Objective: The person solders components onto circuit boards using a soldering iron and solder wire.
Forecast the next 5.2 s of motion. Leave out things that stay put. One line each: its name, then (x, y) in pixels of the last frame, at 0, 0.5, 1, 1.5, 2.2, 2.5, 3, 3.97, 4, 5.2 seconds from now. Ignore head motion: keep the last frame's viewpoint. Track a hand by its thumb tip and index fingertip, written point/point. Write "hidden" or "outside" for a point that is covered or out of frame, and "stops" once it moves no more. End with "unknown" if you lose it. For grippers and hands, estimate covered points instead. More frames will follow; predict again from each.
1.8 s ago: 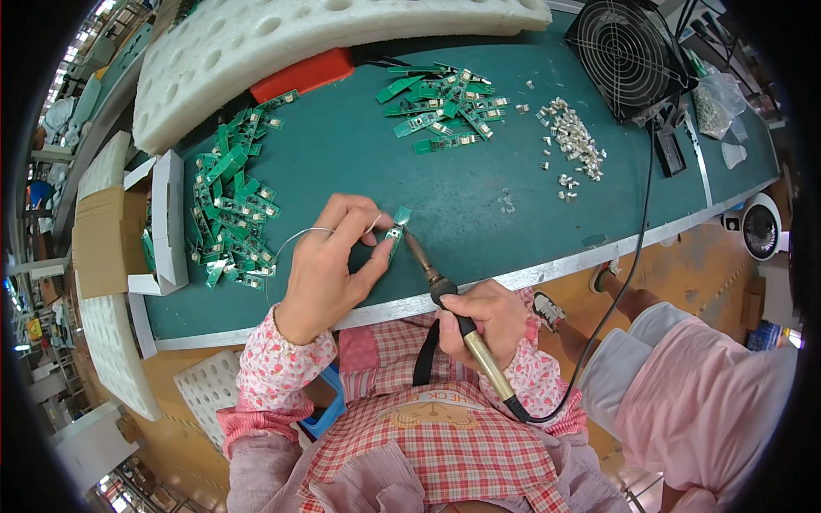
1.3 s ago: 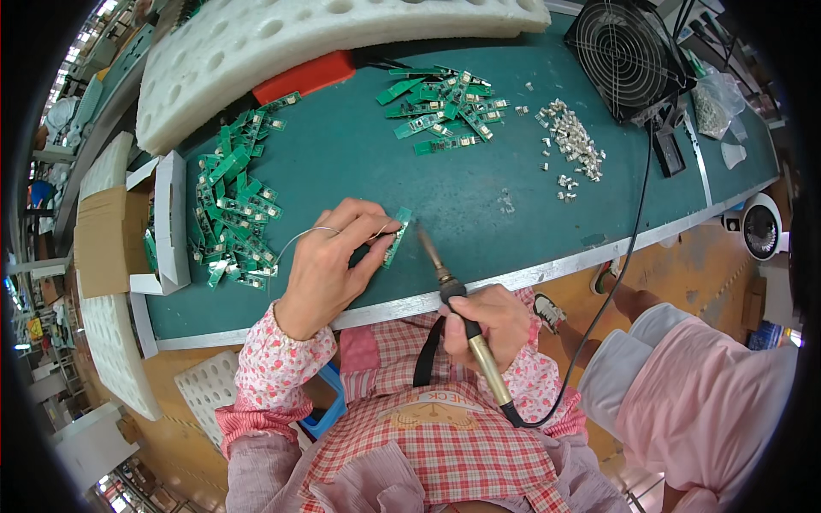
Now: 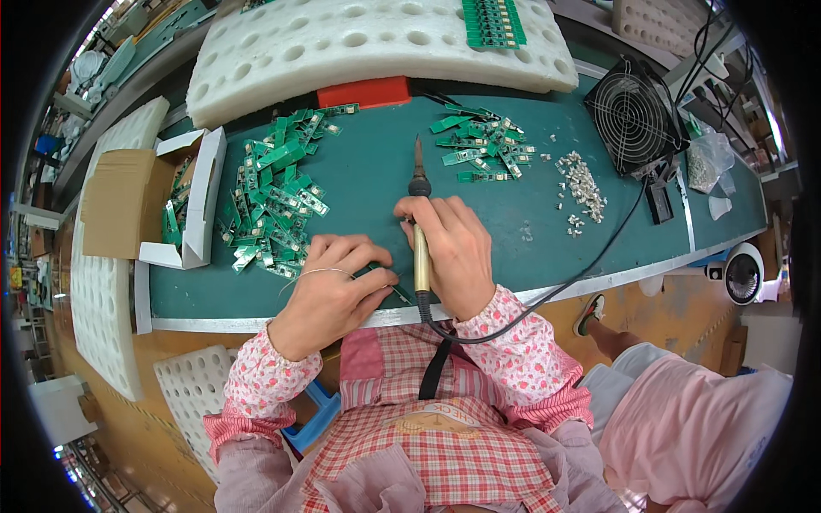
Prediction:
soldering iron: (421, 231) (512, 259) (525, 266) (530, 266) (535, 275) (530, 291) (536, 314) (530, 307) (530, 307) (557, 368)
solder wire: (327, 269) (357, 242) (391, 255) (399, 258) (404, 261) (395, 254) (426, 265) (433, 275) (434, 275) (420, 294)
narrow green circuit board: (385, 281) (426, 251) (443, 271) (448, 277) (448, 291) (449, 286) (469, 299) (492, 271) stops
tiny silver connector: hidden (462, 252) (472, 268) (474, 273) (479, 284) (477, 288) (493, 300) (505, 291) (505, 290) hidden
left hand: (378, 292)/(390, 276) (418, 264)/(421, 244) (438, 276)/(445, 263) (445, 283)/(454, 268) (446, 297)/(458, 277) (461, 292)/(465, 271) (473, 311)/(484, 295) (481, 301)/(496, 291) (483, 301)/(498, 291) (478, 309)/(468, 315)
right hand: (413, 230)/(410, 211) (469, 259)/(489, 242) (477, 269)/(501, 245) (481, 273)/(506, 244) (485, 284)/(509, 254) (484, 294)/(508, 280) (494, 320)/(509, 313) (500, 298)/(517, 292) (500, 298)/(516, 291) (544, 360)/(553, 348)

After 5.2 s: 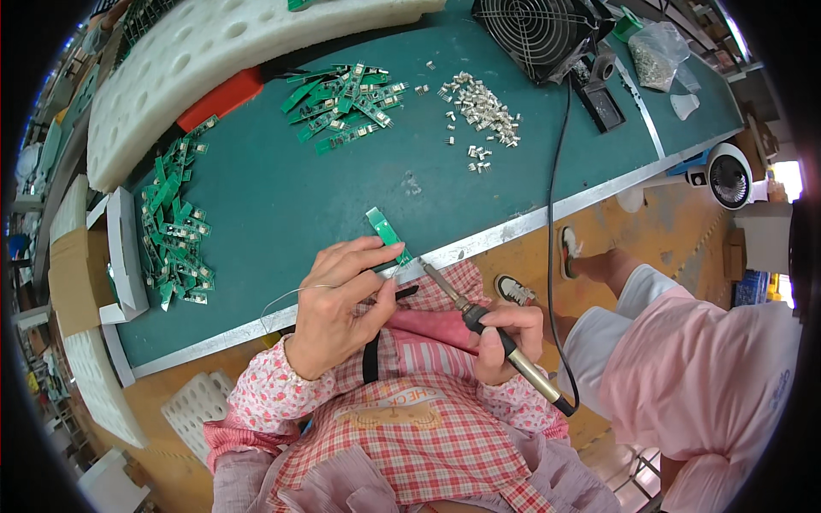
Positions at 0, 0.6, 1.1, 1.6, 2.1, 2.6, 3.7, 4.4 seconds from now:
soldering iron: (498, 336) (487, 336) (481, 338) (478, 340) (472, 343) (479, 342) (512, 287) (518, 288)
right hand: (478, 329)/(487, 313) (466, 328)/(477, 317) (456, 326)/(470, 320) (454, 328)/(462, 324) (453, 329)/(454, 329) (460, 330)/(460, 327) (493, 286)/(493, 271) (496, 289)/(497, 275)

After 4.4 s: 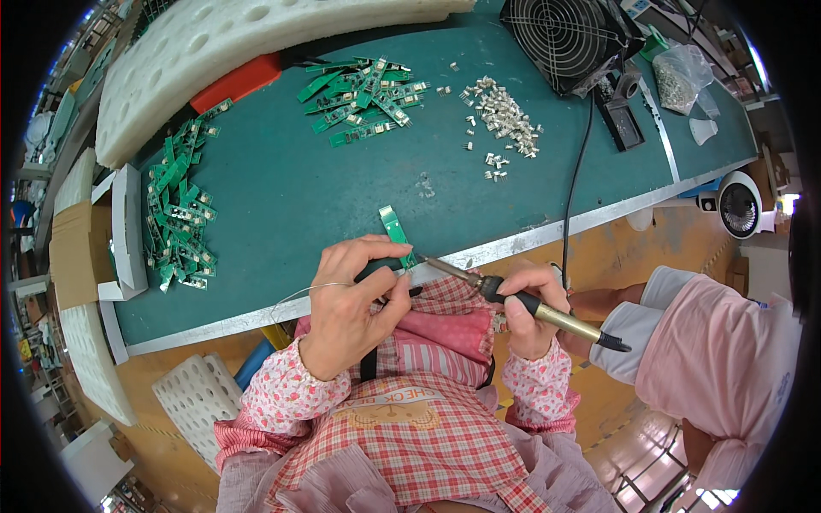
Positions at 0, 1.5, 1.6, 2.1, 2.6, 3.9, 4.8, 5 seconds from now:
soldering iron: (523, 301) (438, 247) (438, 249) (504, 332) (477, 337) (504, 321) (474, 275) (511, 252)
solder wire: (328, 283) (307, 277) (318, 284) (315, 280) (318, 275) (314, 273) (358, 267) (325, 256)
narrow green circuit board: (398, 236) (375, 262) (376, 262) (375, 259) (376, 257) (379, 254) (307, 117) (307, 117)
left hand: (398, 283)/(387, 290) (371, 275)/(368, 275) (380, 275)/(376, 274) (379, 271)/(374, 274) (379, 268)/(376, 271) (374, 266)/(370, 271) (404, 292)/(390, 287) (248, 227)/(244, 221)
right hand: (501, 300)/(503, 286) (408, 262)/(415, 221) (409, 260)/(415, 220) (470, 312)/(476, 298) (453, 326)/(459, 314) (479, 324)/(478, 313) (447, 279)/(446, 269) (485, 251)/(486, 236)

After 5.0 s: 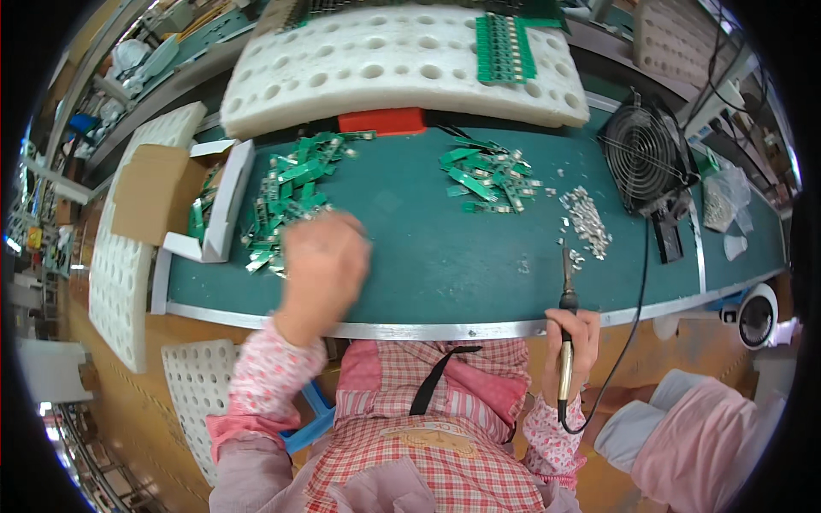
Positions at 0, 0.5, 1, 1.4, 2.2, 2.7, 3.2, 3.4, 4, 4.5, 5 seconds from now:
soldering iron: (567, 328) (578, 292) (561, 254) (530, 297) (548, 311) (547, 313) (550, 318) (557, 316) (556, 319) (547, 330) (535, 337)
solder wire: (421, 297) (360, 253) (375, 246) (382, 251) (417, 278) (422, 279) (424, 281) (427, 282) (426, 285) (436, 288) (434, 291)
narrow green circuit board: hidden (395, 275) (402, 270) (406, 278) (459, 306) (481, 301) (483, 306) (487, 308) (484, 312) stops
left hand: (358, 250)/(359, 244) (391, 281)/(391, 265) (402, 277)/(401, 264) (409, 289)/(410, 273) (470, 312)/(470, 292) (492, 307)/(493, 291) (494, 312)/(497, 294) (498, 313)/(500, 298) (497, 317)/(497, 303) (493, 329)/(491, 311) (486, 327)/(488, 312)
right hand: (546, 324)/(552, 312) (562, 283)/(569, 269) (562, 253)/(556, 233) (525, 303)/(521, 275) (509, 304)/(530, 282) (510, 299)/(537, 278) (513, 307)/(540, 295) (523, 303)/(550, 285) (519, 303)/(546, 287) (511, 324)/(534, 318) (506, 328)/(524, 329)

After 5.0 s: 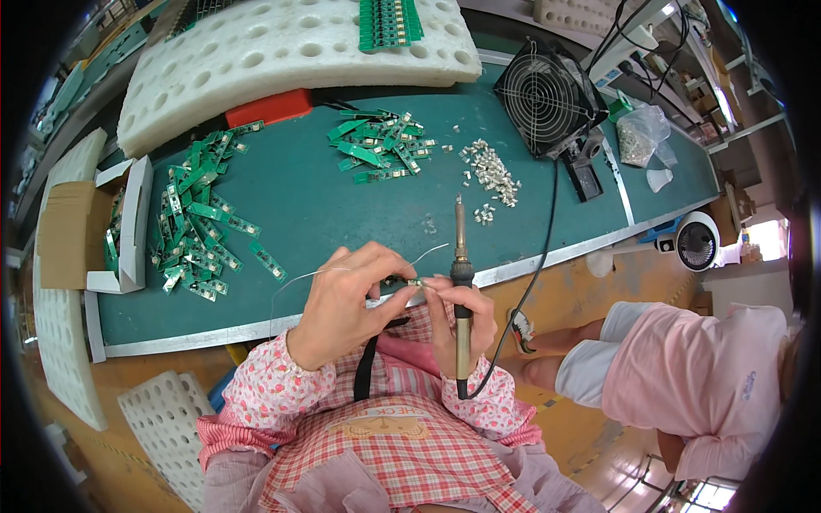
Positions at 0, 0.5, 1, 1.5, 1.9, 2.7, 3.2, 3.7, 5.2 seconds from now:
soldering iron: (462, 295) (458, 291) (457, 289) (438, 298) (440, 297) (465, 300) (456, 340) (444, 341) (496, 337)
solder wire: (346, 268) (348, 262) (342, 285) (334, 286) (334, 294) (313, 264) (306, 297) (311, 292) (333, 230)
narrow green circuit board: (396, 283) (397, 276) (400, 274) (388, 271) (389, 270) (387, 248) (387, 251) (384, 252) (383, 263)
tiny silver connector: (418, 282) (417, 277) hidden hidden hidden (394, 227) (392, 228) (390, 227) hidden
left hand: (408, 295)/(406, 279) (407, 287)/(408, 275) (383, 283)/(386, 277) (381, 302)/(396, 291) (392, 302)/(398, 288) (372, 277)/(369, 260) (363, 290)/(357, 297) (370, 286)/(363, 289) (366, 256)/(390, 247)
right hand: (430, 292)/(447, 289) (425, 284)/(440, 282) (425, 286)/(440, 279) (413, 300)/(420, 288) (409, 298)/(421, 284) (444, 292)/(452, 275) (434, 333)/(448, 322) (428, 333)/(435, 322) (479, 331)/(490, 322)

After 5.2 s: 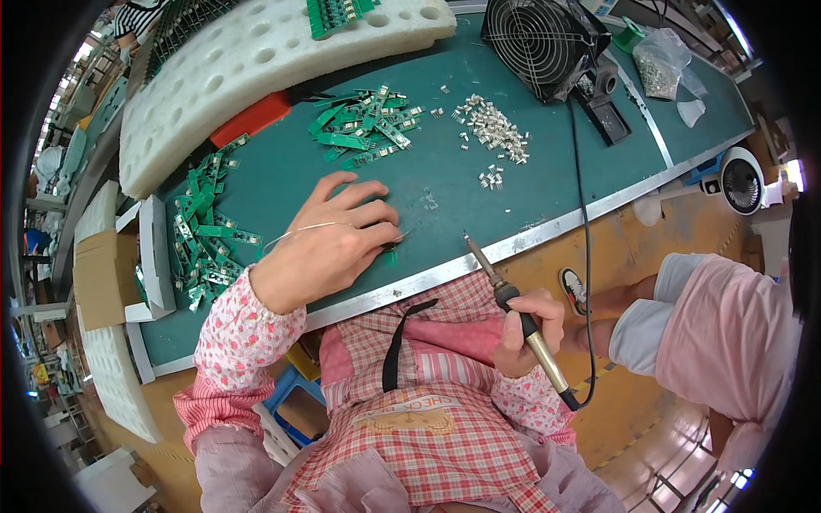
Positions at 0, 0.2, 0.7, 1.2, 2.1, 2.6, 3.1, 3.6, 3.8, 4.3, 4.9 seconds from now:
soldering iron: (521, 317) (504, 314) (446, 314) (440, 318) (434, 329) (443, 315) (520, 298) (471, 270) (439, 270) (467, 288) (460, 286)
solder wire: (331, 224) (316, 233) (292, 265) (296, 264) (303, 227) (302, 228) (292, 225) (315, 228) (319, 238) (366, 267) (349, 285)
narrow green circuit board: (389, 249) (370, 242) (365, 247) (367, 246) (367, 248) (366, 250) (350, 254) (361, 260) (368, 264) (386, 260) (404, 256)
tiny silver connector: hidden hidden hidden hidden hidden hidden (371, 265) (387, 262) (396, 267) (410, 271) (425, 275)
left hand: (371, 244)/(393, 231) (365, 254)/(366, 237) (351, 257)/(344, 260) (355, 264)/(349, 267) (366, 241)/(360, 234) (358, 240)/(360, 233) (340, 264)/(353, 252) (363, 271)/(360, 254) (373, 276)/(369, 257) (420, 277)/(422, 268) (399, 291)/(413, 280)
right hand: (503, 311)/(513, 301) (485, 308)/(497, 296) (422, 307)/(432, 294) (415, 309)/(425, 296) (409, 317)/(417, 305) (419, 304)/(427, 293) (500, 287)/(512, 275) (443, 268)/(444, 246) (408, 272)/(413, 255) (445, 282)/(441, 273) (430, 281)/(439, 268)

